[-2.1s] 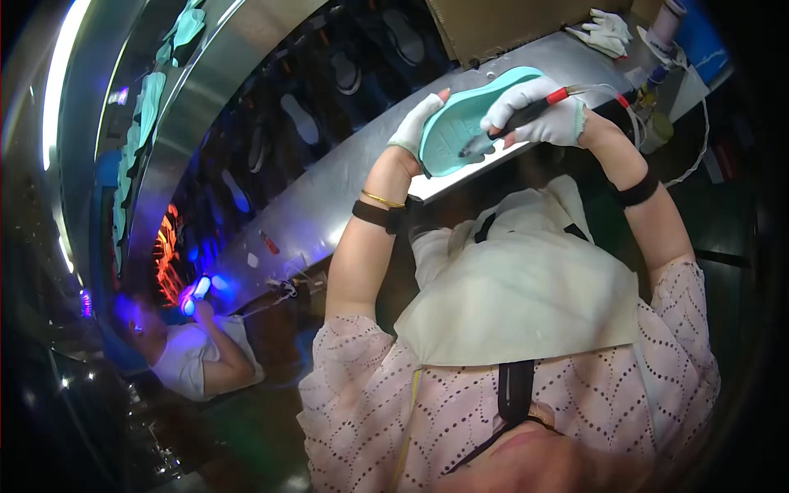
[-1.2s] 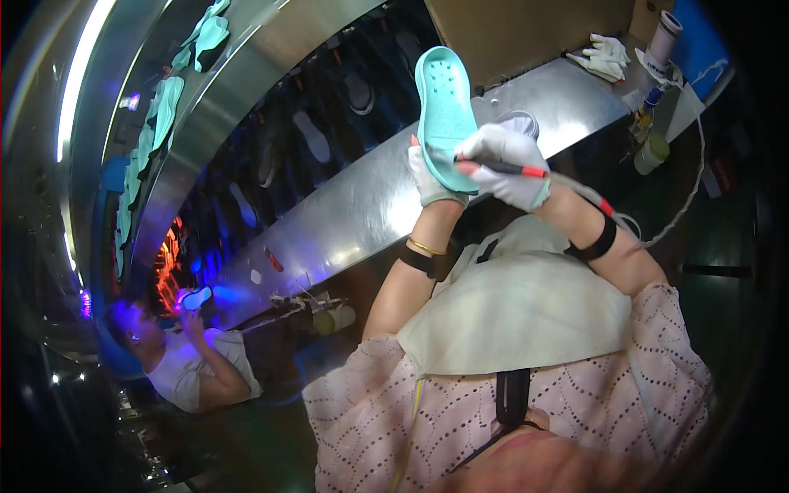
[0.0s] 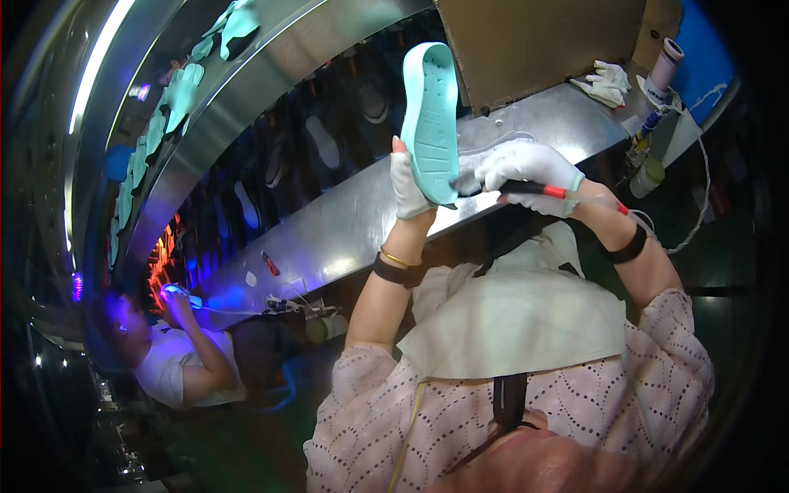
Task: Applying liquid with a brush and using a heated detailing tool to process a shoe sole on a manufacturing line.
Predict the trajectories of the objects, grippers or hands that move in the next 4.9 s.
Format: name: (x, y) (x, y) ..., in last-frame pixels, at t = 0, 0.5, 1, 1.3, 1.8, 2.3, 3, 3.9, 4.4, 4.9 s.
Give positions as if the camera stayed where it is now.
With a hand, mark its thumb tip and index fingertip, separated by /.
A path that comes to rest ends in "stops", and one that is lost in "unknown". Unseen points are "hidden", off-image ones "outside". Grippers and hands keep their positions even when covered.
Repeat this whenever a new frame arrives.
red and black brush with hose: (518, 187) (520, 61) (539, 82) (556, 121) (528, 126) (517, 154) (484, 174) (517, 201) (512, 204) (504, 209)
turquoise shoe sole: (432, 123) (446, 138) outside outside outside hidden hidden hidden hidden hidden
turquoise shoe sole: (239, 27) (239, 27) (239, 27) (239, 27) (258, 112) (436, 236) (458, 208) (444, 186) (417, 163) (457, 162)
left hand: (391, 140)/(438, 124) (397, 155)/(455, 136) outside (237, 52)/(227, 51) (134, 142)/(139, 143) (384, 181)/(442, 170) (395, 163)/(443, 150) (403, 187)/(463, 167) (367, 173)/(431, 138) (416, 146)/(467, 154)
right hand: (507, 192)/(497, 191) (496, 65)/(494, 54) (522, 88)/(524, 68) (532, 123)/(532, 108) (512, 121)/(498, 115) (499, 161)/(493, 143) (463, 184)/(458, 168) (494, 210)/(494, 203) (483, 219)/(487, 214) (492, 240)/(488, 223)

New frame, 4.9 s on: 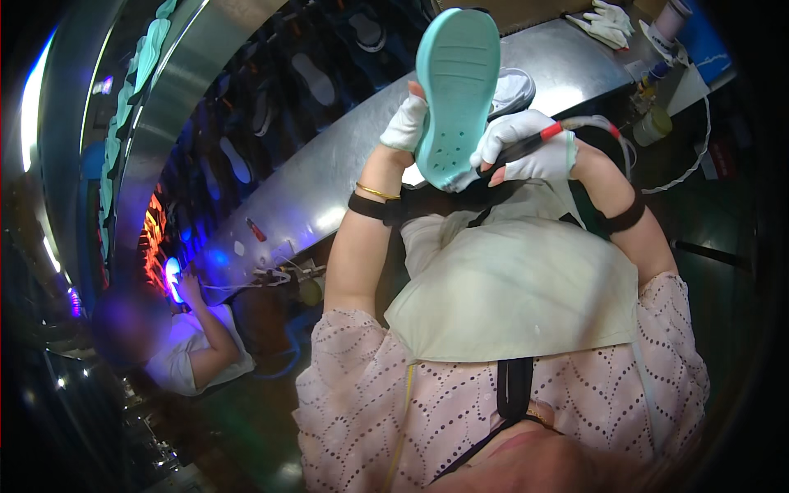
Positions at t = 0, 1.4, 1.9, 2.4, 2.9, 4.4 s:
red and black brush with hose: (512, 152) (520, 86) (514, 97) (512, 139) (531, 108) (491, 144)
turquoise shoe sole: (456, 99) (437, 128) (464, 127) (434, 111) (439, 94) (460, 95)
left hand: (409, 82)/(465, 89) (402, 103)/(449, 91) (422, 102)/(466, 89) (387, 96)/(434, 74) (387, 100)/(443, 76) (400, 86)/(442, 91)
right hand: (499, 185)/(495, 167) (492, 90)/(494, 82) (487, 100)/(487, 91) (492, 147)/(488, 137) (505, 111)/(506, 107) (477, 177)/(470, 157)

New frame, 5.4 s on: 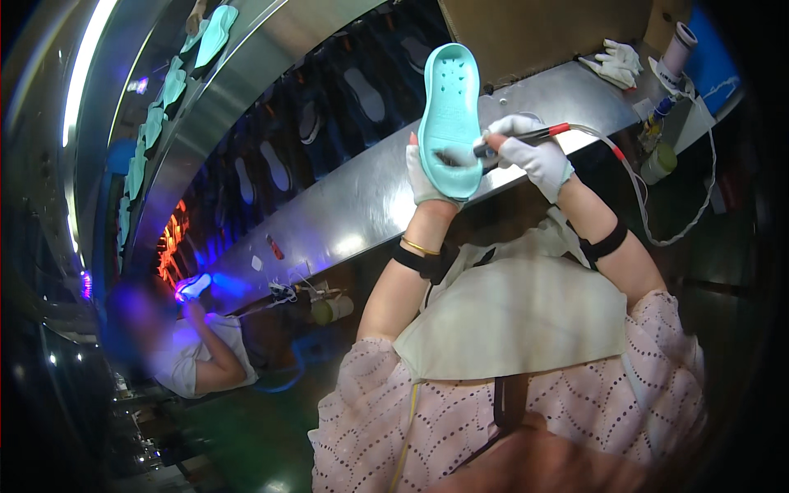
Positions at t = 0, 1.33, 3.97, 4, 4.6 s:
red and black brush with hose: (512, 141) (516, 132) (516, 117) (520, 121) (484, 146)
turquoise shoe sole: (450, 123) (433, 119) hidden hidden hidden
turquoise shoe sole: (216, 35) (216, 35) (428, 222) (436, 217) (469, 183)
left hand: (407, 135)/(450, 114) (391, 131)/(436, 115) (364, 146)/(392, 146) (375, 150)/(411, 137) (410, 143)/(451, 127)
right hand: (489, 140)/(490, 142) (502, 138)/(498, 125) (506, 124)/(500, 104) (507, 126)/(500, 106) (464, 146)/(459, 129)

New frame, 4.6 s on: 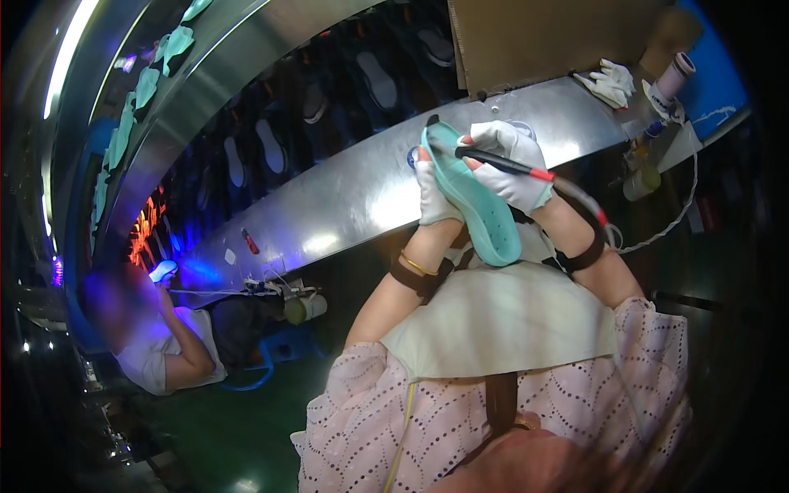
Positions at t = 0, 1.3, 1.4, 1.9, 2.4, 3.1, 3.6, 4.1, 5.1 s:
red and black brush with hose: (493, 160) (508, 203) (510, 193) (500, 183) (494, 184) (502, 168) (508, 145) (504, 144) (511, 174)
turquoise shoe sole: (472, 195) (427, 157) (419, 154) (423, 136) (446, 145) (434, 146) (424, 167) (461, 175) (432, 151)
left hand: (415, 147)/(457, 136) (383, 161)/(447, 134) (371, 162)/(432, 123) (371, 138)/(449, 119) (413, 116)/(455, 127) (415, 105)/(446, 126) (392, 151)/(428, 140) (417, 152)/(460, 146) (381, 144)/(432, 123)
right hand: (473, 157)/(471, 140) (485, 205)/(486, 197) (484, 198)/(484, 190) (483, 195)/(483, 183) (477, 205)/(478, 198) (487, 181)/(489, 178) (494, 146)/(492, 134) (480, 151)/(478, 139) (488, 179)/(488, 173)

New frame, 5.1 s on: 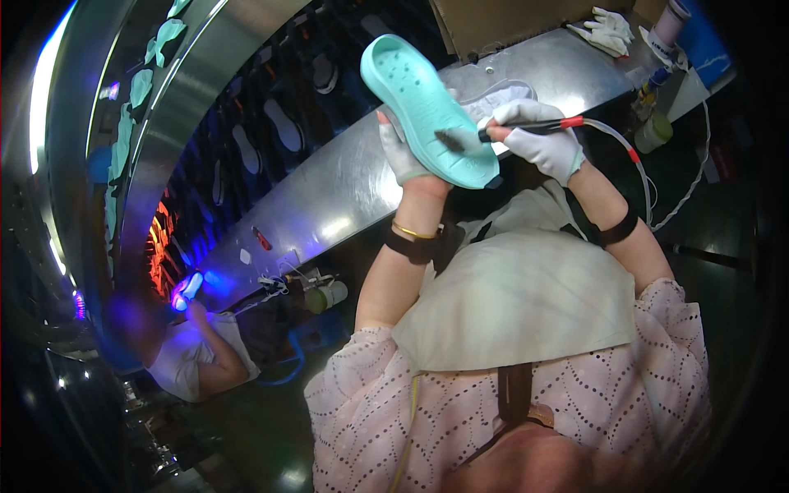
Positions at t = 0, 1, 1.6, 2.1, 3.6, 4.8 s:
red and black brush with hose: (518, 128) (511, 175) (500, 139) (500, 131) (460, 90) (485, 119)
turquoise shoe sole: (428, 113) (423, 78) (453, 77) (472, 106) (409, 101) (388, 113)
left hand: (375, 115)/(426, 86) (375, 94)/(429, 69) (390, 78)/(446, 71) (427, 83)/(442, 81) (375, 123)/(407, 98) (354, 133)/(389, 109)
right hand: (493, 136)/(493, 130) (485, 183)/(486, 174) (480, 160)/(476, 141) (491, 161)/(480, 143) (431, 94)/(432, 91) (464, 134)/(460, 124)

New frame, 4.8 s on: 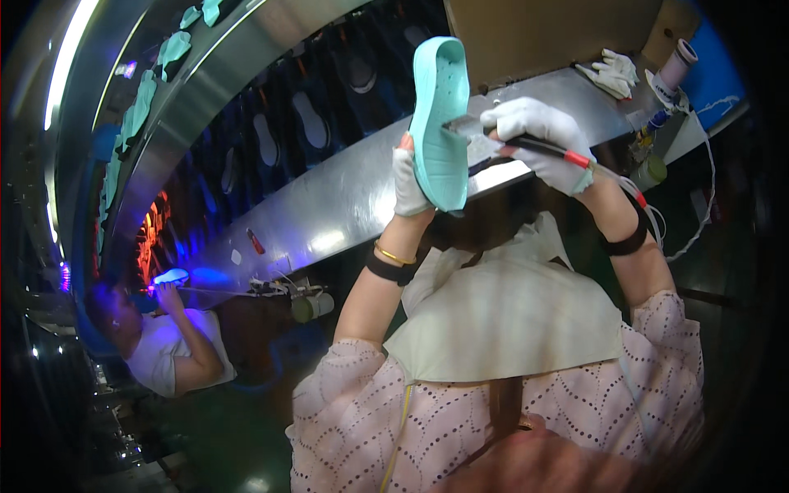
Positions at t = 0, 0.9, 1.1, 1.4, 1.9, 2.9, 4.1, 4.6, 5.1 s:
red and black brush with hose: (524, 142) (511, 120) (494, 128) (531, 86) (576, 116) (541, 131) (537, 130) (504, 139) (475, 175)
turquoise shoe sole: (440, 123) (438, 134) (454, 142) (444, 153) outside outside hidden hidden hidden
turquoise shoe sole: hidden hidden hidden outside outside outside (342, 222) (461, 212) (453, 202)
left hand: (401, 137)/(435, 121) (396, 139)/(440, 128) (412, 143)/(459, 136) (401, 157)/(450, 148) outside (354, 398)/(358, 384) (253, 117)/(276, 147) (406, 163)/(459, 146) (397, 163)/(435, 145)
right hand: (504, 152)/(504, 143) (493, 113)/(494, 123) (479, 123)/(480, 127) (518, 93)/(515, 83) (553, 123)/(556, 107) (508, 138)/(507, 123) (528, 124)/(523, 112) (484, 145)/(484, 129) (461, 179)/(456, 162)

